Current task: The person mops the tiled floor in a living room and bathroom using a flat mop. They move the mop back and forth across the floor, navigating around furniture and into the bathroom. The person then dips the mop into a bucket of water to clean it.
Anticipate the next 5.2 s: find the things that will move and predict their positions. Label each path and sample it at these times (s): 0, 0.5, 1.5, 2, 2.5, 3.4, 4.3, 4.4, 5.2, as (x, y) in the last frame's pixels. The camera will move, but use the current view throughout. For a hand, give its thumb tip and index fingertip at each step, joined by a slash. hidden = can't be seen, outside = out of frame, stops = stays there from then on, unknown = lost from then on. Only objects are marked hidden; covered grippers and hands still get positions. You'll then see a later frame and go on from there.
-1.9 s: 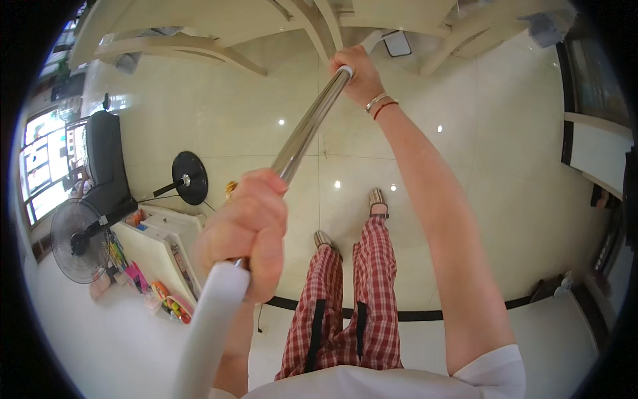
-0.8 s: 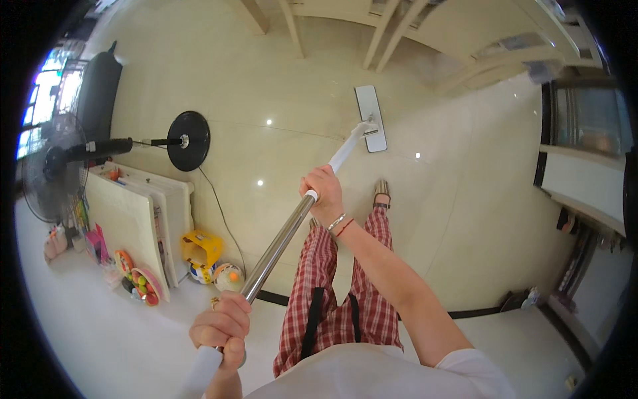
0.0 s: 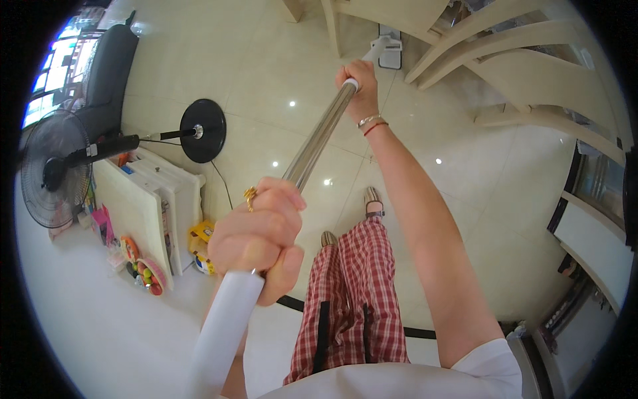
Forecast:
white flat mop with metal pole: (341, 100) (326, 142) (428, 273) (539, 173) (528, 148) (385, 285) (295, 165) (241, 130) (369, 173)
left hand: (305, 244)/(266, 259) (268, 283)/(253, 295) outside (570, 297)/(586, 305) (552, 227)/(557, 234) outside (87, 297)/(55, 304) unknown
right hand: (337, 73)/(345, 80) (322, 119)/(325, 120) (409, 211)/(412, 223) (493, 133)/(492, 144) (492, 118)/(495, 125) (367, 218)/(371, 223) (299, 148)/(303, 151) (257, 124)/(262, 126) (361, 167)/(365, 167)

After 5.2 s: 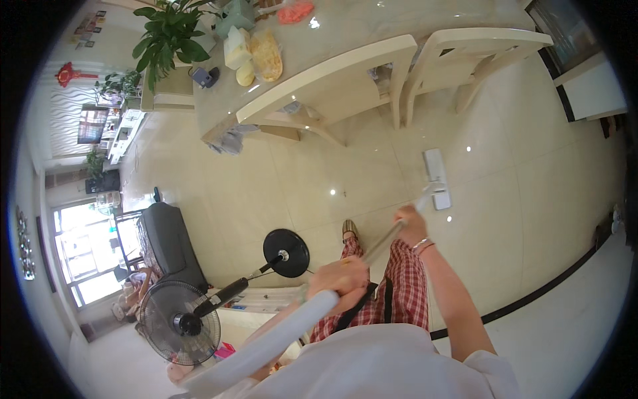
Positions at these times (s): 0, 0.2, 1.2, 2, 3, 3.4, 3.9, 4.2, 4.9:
white flat mop with metal pole: (394, 231) (439, 220) (255, 236) (253, 180) (361, 234) (272, 244) (296, 235) (384, 228) (315, 250)
left hand: (362, 284)/(351, 289) (416, 260)/(407, 267) (200, 291)/(195, 297) (194, 211)/(188, 224) (310, 283)/(298, 286) (207, 291)/(203, 299) (221, 279)/(219, 290) (327, 260)/(317, 270) (238, 295)/(225, 299)
right hand: (399, 222)/(401, 221) (441, 209)/(443, 209) (276, 232)/(279, 231) (270, 173)/(272, 174) (377, 228)/(380, 228) (286, 243)/(286, 239) (310, 233)/(315, 231) (393, 226)/(396, 222) (320, 239)/(320, 239)

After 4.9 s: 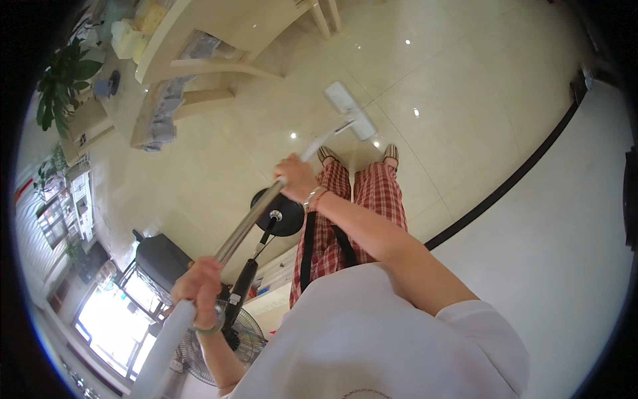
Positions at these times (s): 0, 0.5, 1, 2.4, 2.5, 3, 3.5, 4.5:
white flat mop with metal pole: (273, 192) (324, 176) (461, 161) (476, 201) (482, 207) (453, 219) (378, 163) (461, 271)
left hand: (209, 287)/(203, 300) (253, 278)/(248, 294) (458, 199)/(455, 205) (494, 235)/(480, 241) (495, 232)/(485, 235) (456, 255)/(455, 259) (395, 221)/(349, 248) (474, 297)/(472, 299)
right hand: (279, 182)/(279, 181) (318, 170)/(319, 169) (445, 152)/(446, 152) (452, 182)/(451, 181) (462, 190)/(462, 190) (429, 197)/(432, 199) (346, 147)/(347, 144) (443, 248)/(445, 249)

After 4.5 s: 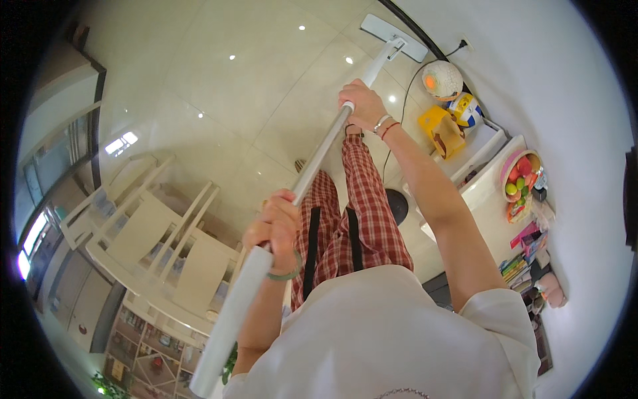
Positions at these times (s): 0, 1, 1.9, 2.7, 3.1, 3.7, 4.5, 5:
white flat mop with metal pole: (342, 118) (234, 266) (329, 246) (280, 276) (265, 309) (268, 314) (297, 329) (308, 339)
left hand: (283, 217)/(279, 235) (206, 349)/(212, 352) (299, 333)/(292, 335) (263, 336)/(260, 343) (263, 357)/(264, 361) (265, 362)/(269, 363) (298, 365)/(300, 368) (310, 375)/(313, 376)
right hand: (346, 110)/(345, 108) (244, 247)/(245, 247) (333, 223)/(335, 222) (293, 243)/(294, 244) (276, 286)/(276, 286) (281, 287)/(279, 287) (305, 308)/(303, 308) (317, 320)/(315, 319)

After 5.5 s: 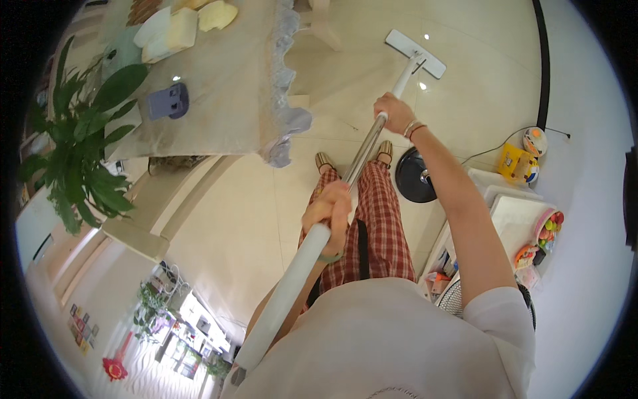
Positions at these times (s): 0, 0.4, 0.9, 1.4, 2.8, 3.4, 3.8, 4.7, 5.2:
white flat mop with metal pole: (376, 129) (368, 162) (274, 236) (366, 164) (364, 182) (350, 209) (249, 280) (324, 224) (316, 251)
left hand: (337, 207)/(335, 219) (323, 238)/(314, 250) (220, 316)/(223, 328) (323, 251)/(321, 258) (314, 273)/(309, 279) (307, 289)/(301, 297) (222, 343)/(222, 347) (281, 296)/(279, 299) (279, 316)/(276, 320)
right hand: (377, 120)/(376, 118) (369, 149)/(370, 147) (284, 222)/(284, 220) (367, 150)/(368, 149) (363, 166)/(360, 163) (350, 184)/(349, 185) (257, 261)/(255, 259) (332, 198)/(330, 195) (323, 224)/(322, 223)

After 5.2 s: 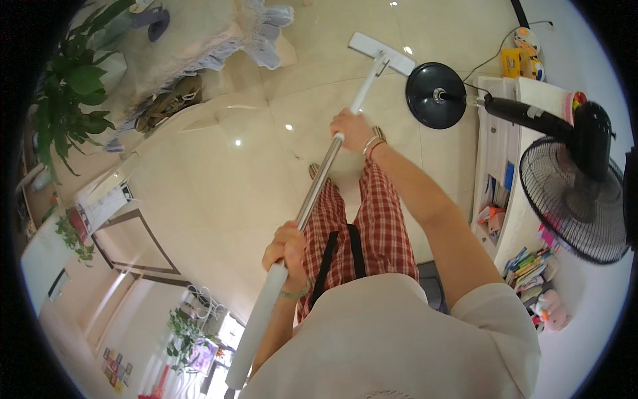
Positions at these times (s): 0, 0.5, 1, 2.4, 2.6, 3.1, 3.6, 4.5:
white flat mop with metal pole: (334, 149) (288, 253) (415, 254) (323, 247) (279, 267) (368, 257) (358, 256) (401, 267)
left hand: (294, 243)/(291, 255) (241, 337)/(241, 344) (399, 346)/(382, 350) (279, 329)/(273, 337) (238, 349)/(239, 355) (332, 331)/(328, 335) (321, 320)/(317, 325) (374, 336)/(370, 337)
right hand: (339, 139)/(336, 137) (296, 233)/(296, 232) (397, 224)/(399, 225) (323, 218)/(322, 218) (283, 241)/(281, 241) (366, 232)/(365, 232) (361, 227)/(360, 227) (399, 242)/(398, 240)

